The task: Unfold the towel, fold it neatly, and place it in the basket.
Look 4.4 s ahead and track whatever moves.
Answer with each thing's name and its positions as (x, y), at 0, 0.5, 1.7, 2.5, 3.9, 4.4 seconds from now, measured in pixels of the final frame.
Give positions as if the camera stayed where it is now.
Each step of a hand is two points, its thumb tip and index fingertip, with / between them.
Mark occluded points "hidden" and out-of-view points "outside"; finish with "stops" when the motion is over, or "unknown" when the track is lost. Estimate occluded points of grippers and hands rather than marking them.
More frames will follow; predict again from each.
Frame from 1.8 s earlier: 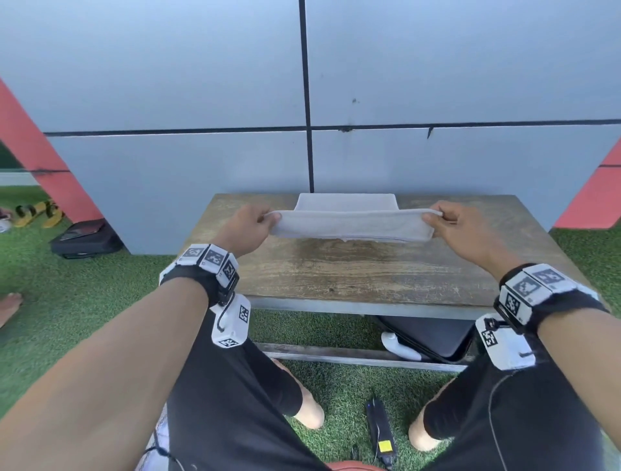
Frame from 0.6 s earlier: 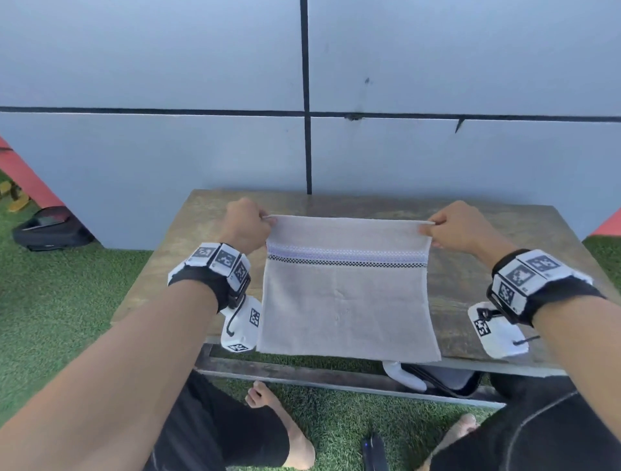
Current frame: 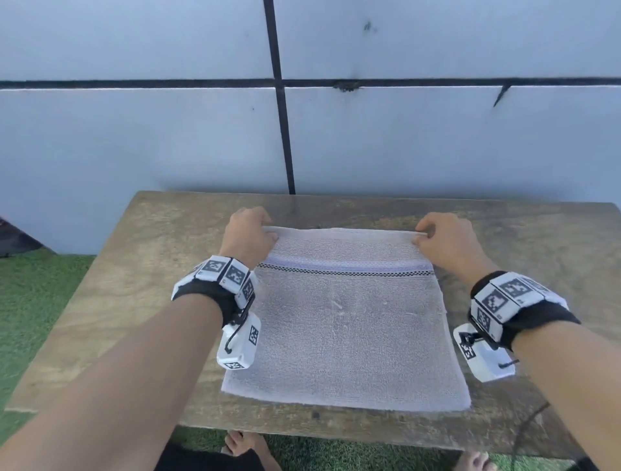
light grey towel with checkered stripe: (347, 316) (345, 320) (359, 330) (357, 330) (364, 331) (369, 336)
left hand: (274, 235)/(270, 228) (265, 250)/(263, 244) (377, 243)/(381, 245) (372, 236)/(370, 241) (386, 243)/(383, 250) (360, 268)/(355, 275)
right hand: (415, 238)/(416, 233) (407, 240)/(412, 236) (384, 236)/(384, 237) (387, 235)/(380, 232) (388, 230)/(383, 236) (436, 228)/(431, 237)

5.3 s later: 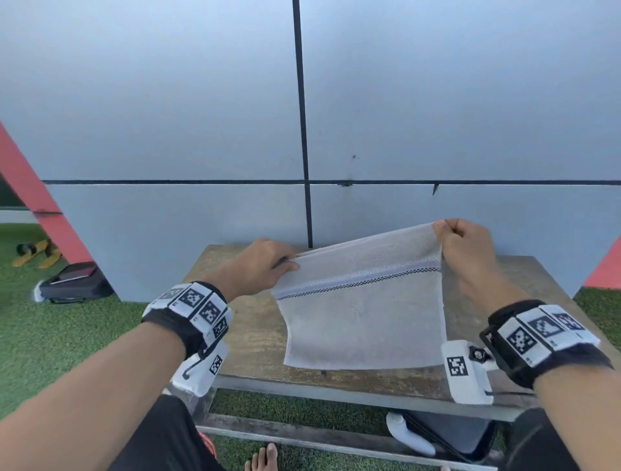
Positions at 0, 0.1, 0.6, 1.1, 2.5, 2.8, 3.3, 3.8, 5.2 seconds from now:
light grey towel with checkered stripe: (363, 303) (361, 300) (345, 280) (349, 222) (331, 323) (333, 321) (335, 327) (337, 365) (340, 331)
left hand: (295, 262)/(287, 270) (285, 255)/(281, 261) (274, 229)/(275, 227) (275, 173)/(272, 180) (266, 300)/(256, 309) (269, 300)/(262, 304) (273, 302)/(267, 300) (268, 329)/(264, 333) (269, 339)/(257, 350)
right hand: (439, 220)/(430, 228) (441, 216)/(432, 224) (437, 212)/(433, 216) (440, 162)/(437, 168) (392, 289)/(395, 295) (385, 287)/(387, 292) (385, 296)/(387, 299) (399, 327)/(403, 333) (420, 343)/(424, 345)

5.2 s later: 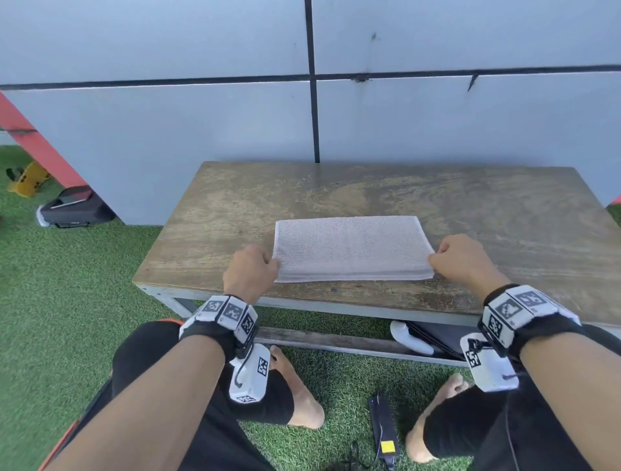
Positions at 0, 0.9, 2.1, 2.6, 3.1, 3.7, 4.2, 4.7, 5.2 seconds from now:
light grey towel with checkered stripe: (352, 250) (351, 251) (352, 252) (349, 251) (349, 255) (347, 252) (318, 266) stops
left hand: (277, 258)/(266, 269) (344, 241)/(339, 222) (327, 253)/(308, 227) (324, 257)/(300, 233) (307, 283)/(323, 256) (317, 280)/(321, 269) (290, 247)/(280, 274) (288, 235)/(281, 258) (289, 227)/(281, 246)
right hand: (437, 261)/(441, 262) (351, 246)/(348, 224) (366, 251)/(388, 225) (363, 252)/(374, 261) (378, 274)/(366, 241) (366, 313)/(352, 262) (338, 274)/(353, 285) (336, 250)/(347, 267) (340, 243)/(351, 259)

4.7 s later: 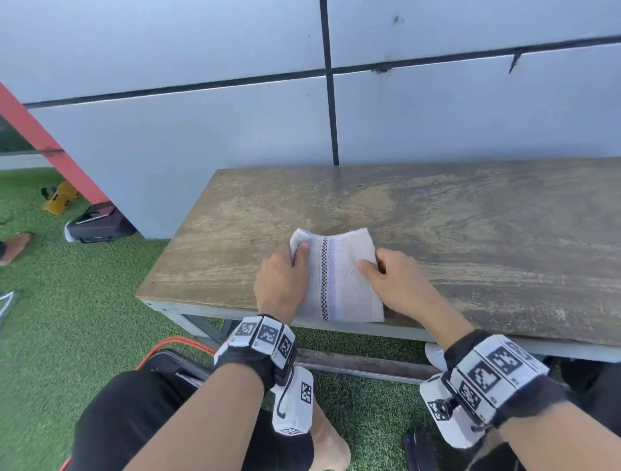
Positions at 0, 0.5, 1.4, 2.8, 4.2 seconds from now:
light grey towel with checkered stripe: (337, 276) (338, 272) (355, 258) (350, 278) outside
left hand: (303, 241)/(296, 268) (305, 234)/(296, 255) (323, 271)/(319, 257) (326, 274)/(321, 263) outside
right hand: (360, 258)/(374, 278) (364, 250)/(379, 269) (359, 265)/(373, 269) (368, 278)/(388, 261) (134, 449)/(125, 454)

